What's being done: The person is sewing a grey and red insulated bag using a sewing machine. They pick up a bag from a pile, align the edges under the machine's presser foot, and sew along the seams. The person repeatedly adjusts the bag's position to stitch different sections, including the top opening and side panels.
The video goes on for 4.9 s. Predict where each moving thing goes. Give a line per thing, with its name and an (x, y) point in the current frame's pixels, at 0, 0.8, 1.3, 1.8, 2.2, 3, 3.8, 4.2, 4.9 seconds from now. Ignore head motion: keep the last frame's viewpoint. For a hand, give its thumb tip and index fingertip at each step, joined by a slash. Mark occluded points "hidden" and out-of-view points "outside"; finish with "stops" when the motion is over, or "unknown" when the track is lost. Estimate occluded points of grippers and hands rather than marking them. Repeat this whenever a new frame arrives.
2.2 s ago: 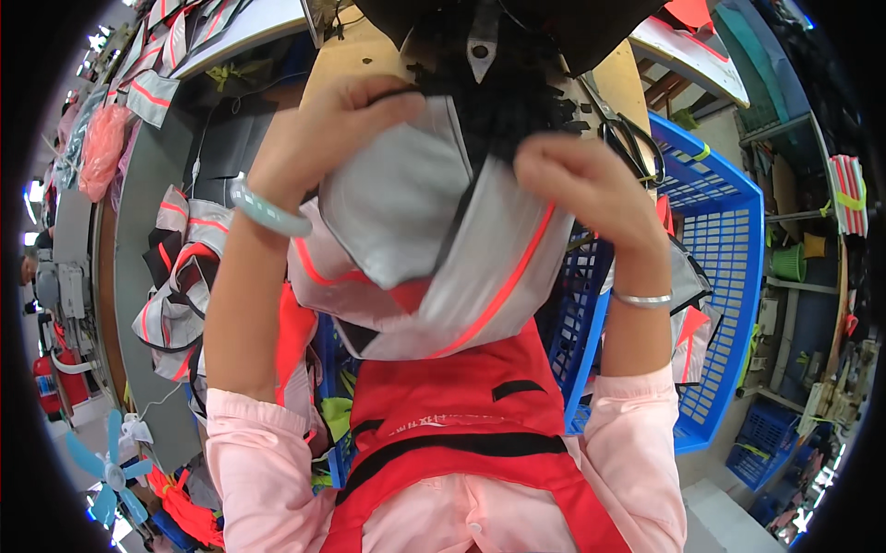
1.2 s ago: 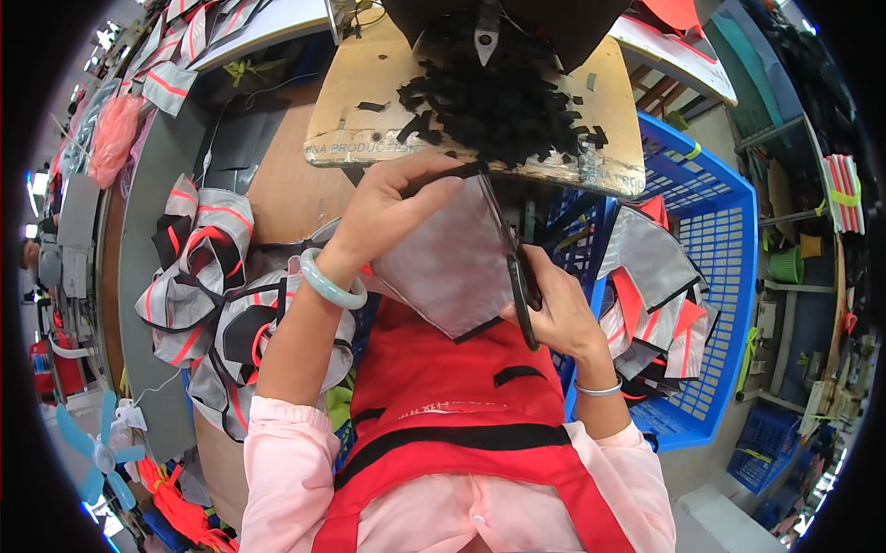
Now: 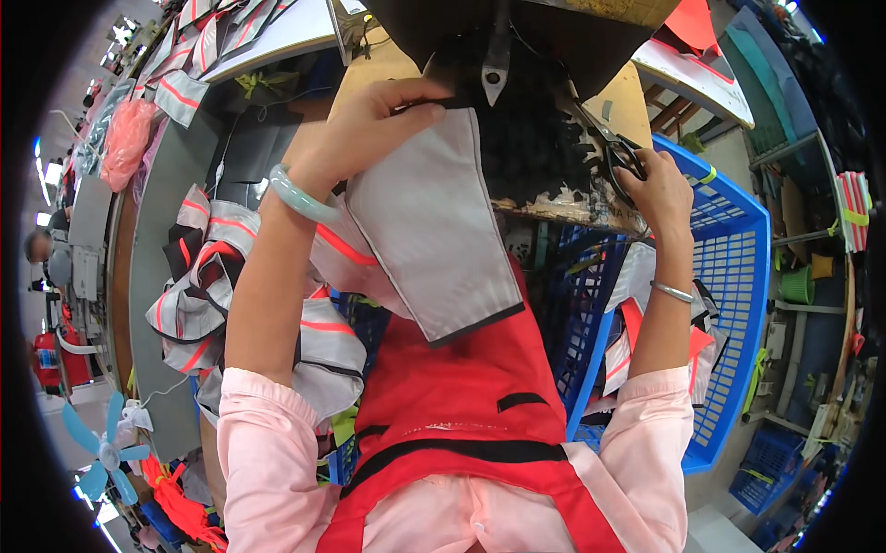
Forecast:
grey fabric panel with black trim: (432, 228) (458, 242) (529, 288) (532, 384) (533, 322) (509, 267) (503, 372) stops
curved grey panel with red stripe: hidden hidden hidden (380, 336) (396, 302) (381, 225) (389, 255) (408, 253) (408, 221)
left hand: (438, 116)/(446, 102) (449, 167)/(470, 151) (518, 270)/(534, 262) (425, 361)/(422, 343) (434, 204)/(429, 192) (411, 101)/(415, 117) (422, 149)/(421, 147) (459, 154)/(452, 141) (454, 111)/(459, 118)
right hand: (623, 172)/(641, 159) (625, 168)/(647, 160) (427, 291)/(408, 263) (503, 354)/(507, 336) (549, 204)/(549, 198) (513, 122)/(512, 127) (525, 213)/(526, 195) (514, 140)/(510, 149) (509, 108)/(498, 115)

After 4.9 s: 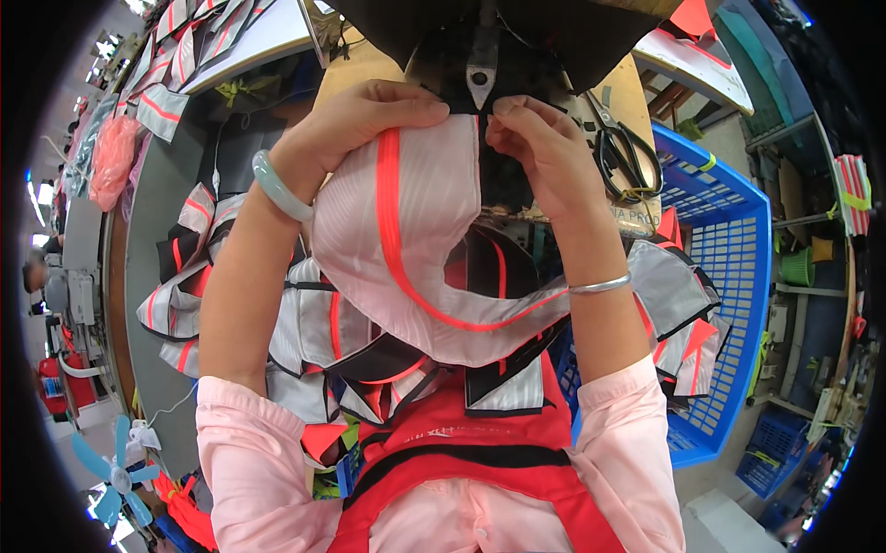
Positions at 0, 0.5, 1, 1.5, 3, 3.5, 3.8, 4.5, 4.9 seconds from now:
curved grey panel with red stripe: (399, 235) (404, 231) (494, 273) (500, 384) (520, 223) (524, 278) (517, 280) (514, 272) (492, 280)
grey panel with stitched squares: hidden hidden hidden (421, 374) (420, 182) (432, 232) (439, 229) (441, 201) (440, 187)
left hand: (442, 112)/(448, 119) (436, 106)/(446, 110) (492, 243)/(492, 221) (430, 344)/(423, 321) (442, 105)/(441, 111) (451, 170)/(446, 157) (463, 162)/(451, 152) (465, 128)/(461, 118) (457, 113)/(459, 108)
right hand: (502, 107)/(490, 114) (511, 104)/(495, 110) (407, 310)/(398, 282) (442, 347)/(448, 330) (511, 112)/(503, 118) (539, 175)/(519, 172) (496, 156)/(493, 144) (502, 111)/(497, 120) (510, 105)/(503, 111)

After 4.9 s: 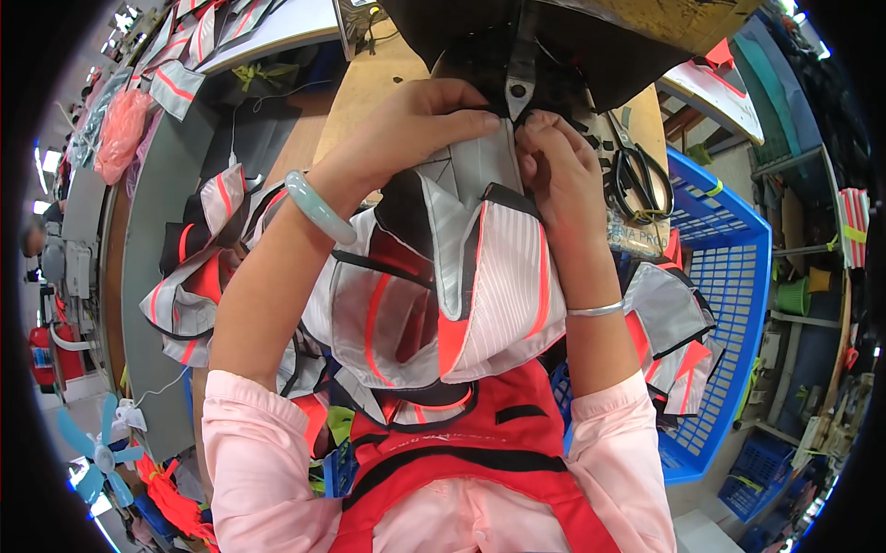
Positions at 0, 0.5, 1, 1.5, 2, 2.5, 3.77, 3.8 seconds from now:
curved grey panel with red stripe: (501, 288) (575, 292) (575, 292) hidden hidden hidden hidden hidden
grey panel with stitched squares: (464, 194) (519, 300) (497, 408) (521, 445) (526, 343) (528, 300) (549, 291) (552, 298)
grey and red fabric panel: hidden hidden (394, 353) (385, 422) (397, 285) (400, 248) (397, 238) (394, 239)
left hand: (489, 122)/(488, 117) (522, 252)/(516, 234) (422, 331)/(426, 302) (440, 404)/(448, 368) (474, 202)/(468, 193) (473, 130)/(469, 132) (445, 104)/(452, 102) (444, 113)/(451, 110)
right hand: (541, 120)/(533, 125) (438, 308)/(431, 291) (459, 335)/(454, 321) (539, 381)/(531, 365) (543, 212)/(537, 208) (537, 146)/(530, 157) (563, 137)/(556, 139) (566, 151)/(559, 152)

